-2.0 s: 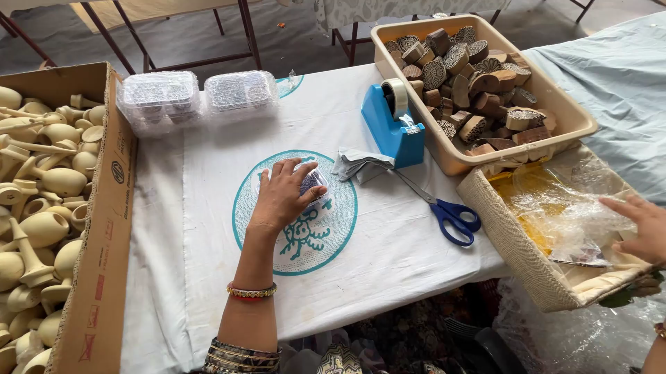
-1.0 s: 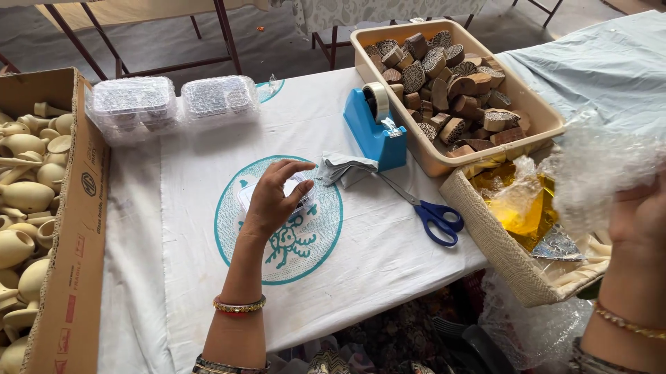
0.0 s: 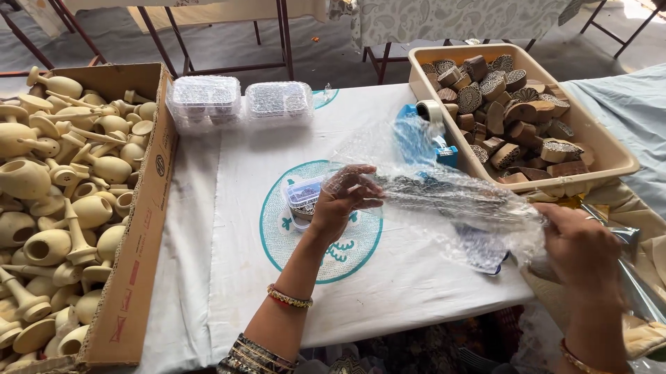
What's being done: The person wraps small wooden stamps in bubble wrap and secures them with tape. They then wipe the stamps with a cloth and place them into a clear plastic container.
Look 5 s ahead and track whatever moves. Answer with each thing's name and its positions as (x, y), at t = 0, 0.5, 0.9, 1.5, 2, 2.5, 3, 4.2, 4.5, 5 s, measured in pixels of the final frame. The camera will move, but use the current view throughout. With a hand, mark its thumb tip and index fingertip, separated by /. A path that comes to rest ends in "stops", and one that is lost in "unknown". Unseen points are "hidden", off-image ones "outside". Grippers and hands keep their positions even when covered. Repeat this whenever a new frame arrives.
sheet of bubble wrap: (432, 192) (356, 174) (339, 177) (349, 161) (308, 142) (203, 118) (218, 112) (317, 210) (309, 204) (308, 207)
gold and silver foil sheet: (614, 244) (590, 238) (572, 245) stops
left hand: (366, 189)/(371, 171) (316, 178)/(314, 139) (297, 178)/(293, 145) (289, 165)/(285, 137) (248, 164)/(259, 154) (163, 171)/(166, 155) (209, 160)/(211, 127) (311, 222)/(310, 223) (276, 209)/(267, 203) (255, 203)/(214, 176)
right hand: (544, 216)/(541, 207) (623, 254)/(615, 219) (446, 206)/(441, 191) (405, 162)/(412, 131) (412, 153)/(418, 142) (316, 242)/(308, 213) (326, 242)/(298, 195) (317, 219)/(308, 165) (318, 233)/(302, 181) (309, 244)/(294, 189)

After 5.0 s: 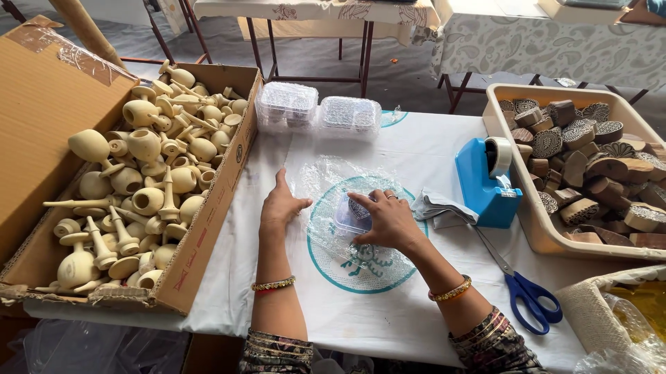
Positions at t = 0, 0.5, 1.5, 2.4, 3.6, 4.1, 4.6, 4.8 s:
clear plastic container of wooden stamps: (359, 214) (361, 220) (371, 221) (364, 220) (371, 221) (368, 223) (371, 224) (376, 245)
sheet of bubble wrap: (359, 213) (353, 198) (388, 213) (365, 213) (364, 211) (367, 219) (371, 227) (371, 252)
left hand: (311, 200)/(281, 169) (326, 168)/(328, 157) (375, 250)/(372, 200) (308, 221)/(322, 192) (360, 249)/(372, 194) (347, 256)/(366, 189) (353, 253)/(350, 176) (358, 240)/(356, 197)
right hand: (354, 247)/(349, 193) (361, 255)/(346, 201) (381, 274)/(372, 236) (404, 238)/(375, 220) (386, 256)/(381, 217) (377, 257)/(371, 200) (388, 253)/(386, 203) (406, 246)/(392, 223)

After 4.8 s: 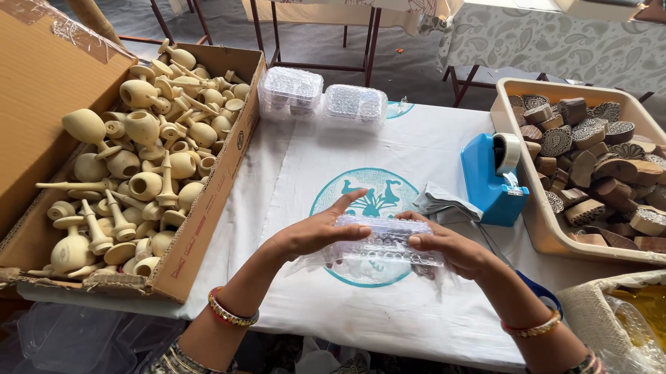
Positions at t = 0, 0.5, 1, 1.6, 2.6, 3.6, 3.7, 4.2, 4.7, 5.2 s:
clear plastic container of wooden stamps: (381, 241) (380, 228) (380, 222) (379, 221) (372, 218) (380, 220) (382, 220) (387, 224) (387, 221) (385, 227)
sheet of bubble wrap: (375, 247) (377, 235) (377, 229) (381, 223) (371, 216) (378, 220) (380, 220) (386, 224) (385, 219) (379, 221)
left hand: (364, 235)/(362, 191) (368, 198)/(361, 199) (373, 204)/(373, 202) (367, 227)/(374, 211) (333, 217)/(346, 210) (373, 197)/(373, 201) (372, 195)/(376, 199) (392, 225)/(389, 212) (383, 250)/(389, 224) (382, 254)/(394, 220)
right hand: (412, 243)/(398, 219) (409, 201)/(413, 213) (404, 213)/(414, 198) (388, 224)/(399, 221) (388, 221)/(400, 220) (388, 226)/(393, 206) (387, 227)/(390, 201) (393, 211)/(394, 209) (401, 203)/(402, 204) (402, 197)/(404, 199)

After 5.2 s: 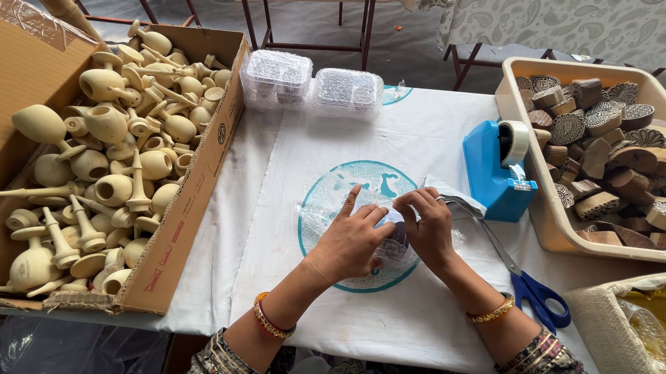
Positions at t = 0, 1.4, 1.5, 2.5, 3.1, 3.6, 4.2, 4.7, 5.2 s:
clear plastic container of wooden stamps: (379, 235) (375, 230) (376, 230) (387, 231) (391, 237) (393, 236) (384, 236) stops
sheet of bubble wrap: (373, 229) (372, 226) (373, 226) (385, 225) (388, 231) (388, 229) (361, 221) (355, 220) (355, 217)
left hand: (376, 264)/(389, 227) (378, 226)/(374, 225) (377, 227)/(374, 224) (391, 233)/(406, 221) (369, 246)/(420, 229) (376, 248)/(423, 239) (380, 236)/(411, 199) (371, 227)/(377, 228) (382, 235)/(386, 230)
right hand: (397, 203)/(400, 205) (382, 241)/(392, 231) (382, 241)/(392, 232) (426, 220)/(426, 215) (453, 267)/(461, 262) (441, 247)/(455, 230) (396, 223)/(404, 199) (387, 237)/(387, 224) (383, 236)/(382, 216)

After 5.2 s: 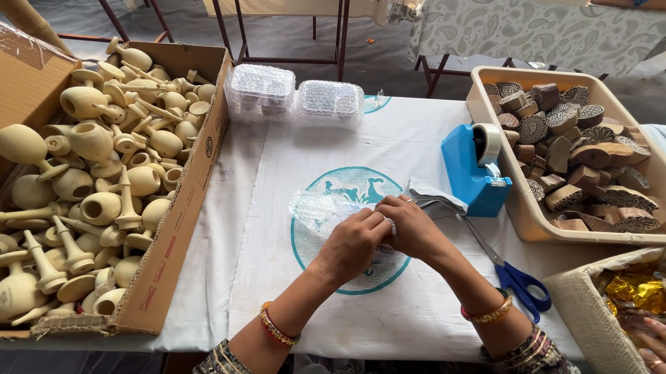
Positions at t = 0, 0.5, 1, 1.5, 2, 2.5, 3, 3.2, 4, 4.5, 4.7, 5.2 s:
sheet of bubble wrap: (350, 220) (345, 224) (351, 230) (360, 233) (355, 231) (350, 225) (351, 227) (351, 225) (366, 230) (371, 235) stops
left hand: (378, 236)/(382, 231) (337, 249)/(316, 235) (335, 219)/(293, 200) (345, 203)/(326, 165) (343, 207)/(345, 212) (308, 189)/(290, 178) (338, 214)/(317, 212) (342, 210)/(299, 197) (351, 221)/(362, 201) (376, 240)/(372, 213) (387, 255)/(374, 217) (393, 265)/(375, 219)
right hand: (377, 237)/(375, 218) (373, 249)/(373, 226) (375, 249)/(355, 221) (377, 251)/(360, 209) (376, 251)/(359, 212) (376, 244)/(352, 226) (375, 245)/(350, 225) (376, 245)/(350, 225) (375, 247)/(355, 225) (376, 245)/(373, 200) (380, 241)/(369, 204) (391, 236)/(372, 219)

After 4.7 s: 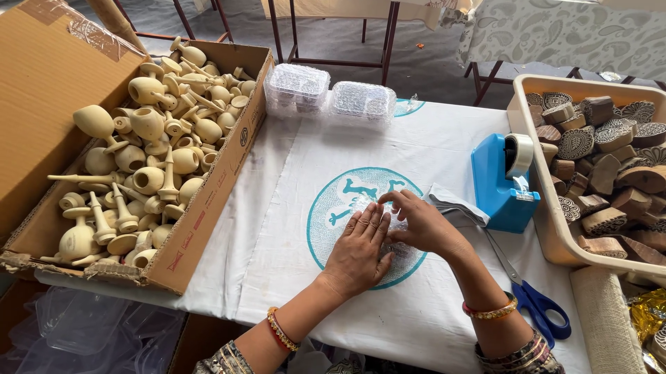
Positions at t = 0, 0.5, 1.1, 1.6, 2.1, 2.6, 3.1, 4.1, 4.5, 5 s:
strip of clear tape: hidden hidden hidden (521, 188) (523, 186) (519, 195) (518, 194) (400, 210) (390, 211) (398, 227)
left hand: (393, 252)/(385, 214) (399, 262)/(387, 215) (395, 258)/(396, 219) (395, 259)/(395, 222) (392, 258)/(392, 222) (392, 255)/(392, 221) (392, 255)/(392, 221) (390, 257)/(395, 223) (392, 254)/(397, 222) (392, 258)/(390, 225)
right hand: (390, 238)/(383, 201) (402, 235)/(384, 216) (511, 177)/(514, 168) (520, 190)/(544, 166) (529, 186)/(553, 166) (522, 207)/(552, 185) (516, 213)/(549, 192) (405, 225)/(394, 199) (401, 216)/(385, 201) (406, 238)/(391, 218)

